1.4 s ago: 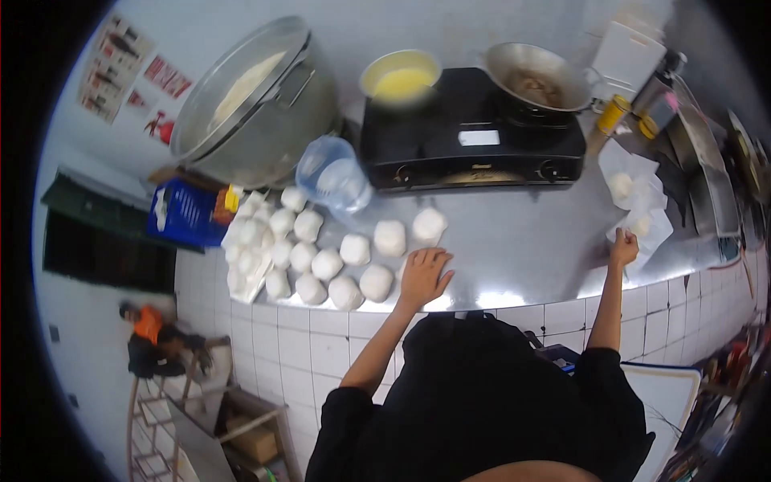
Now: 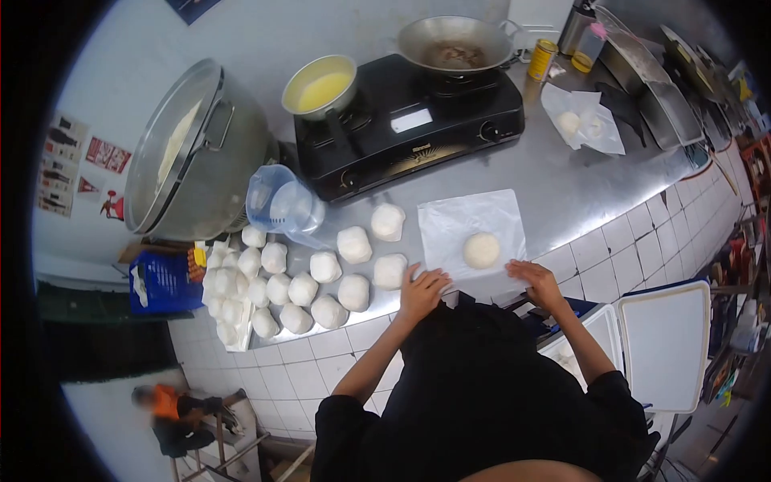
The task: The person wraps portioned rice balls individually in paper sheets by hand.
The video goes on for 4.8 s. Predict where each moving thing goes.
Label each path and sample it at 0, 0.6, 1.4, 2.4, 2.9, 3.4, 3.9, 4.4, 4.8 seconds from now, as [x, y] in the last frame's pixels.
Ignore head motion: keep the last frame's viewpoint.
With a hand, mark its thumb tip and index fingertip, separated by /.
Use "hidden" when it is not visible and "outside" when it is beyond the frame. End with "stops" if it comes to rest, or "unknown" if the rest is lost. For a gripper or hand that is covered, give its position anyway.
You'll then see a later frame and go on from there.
white paper sheet: [471, 235] [472, 228] [475, 221] [470, 244] [476, 248] [477, 248] [482, 248] [478, 247] [475, 250]
left hand: [440, 286]/[449, 278] [427, 251]/[424, 264] [484, 264]/[496, 249] [461, 248]/[471, 241] [453, 263]/[460, 256] [450, 264]/[457, 256] [455, 247]/[461, 240] [454, 244]/[458, 241] [459, 237]/[460, 232]
right hand: [529, 282]/[516, 272] [510, 237]/[509, 244] [488, 208]/[490, 183] [498, 257]/[493, 251] [507, 262]/[500, 253] [508, 269]/[501, 253] [505, 250]/[499, 222] [493, 245]/[485, 216] [489, 260]/[469, 224]

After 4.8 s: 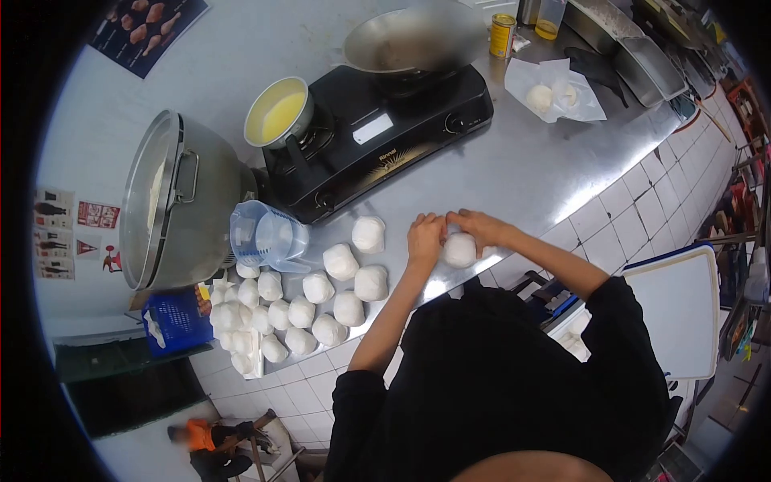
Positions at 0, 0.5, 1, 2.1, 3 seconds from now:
white rice ball: [459, 249] [448, 262] [430, 260] [420, 212] [367, 230]
white paper sheet: [459, 249] [448, 262] [430, 260] [420, 212] [367, 230]
white rice ball: [538, 98] [538, 98] [538, 98] [538, 98] [522, 135]
white paper sheet: [530, 89] [530, 89] [530, 89] [530, 89] [519, 147]
left hand: [441, 238]/[441, 233] [446, 253]/[435, 251] [442, 253]/[428, 253] [405, 185]/[395, 206] [422, 203]/[420, 184]
right hand: [477, 255]/[449, 223] [457, 269]/[449, 239] [450, 256]/[443, 238] [522, 120]/[524, 91] [514, 183]/[499, 166]

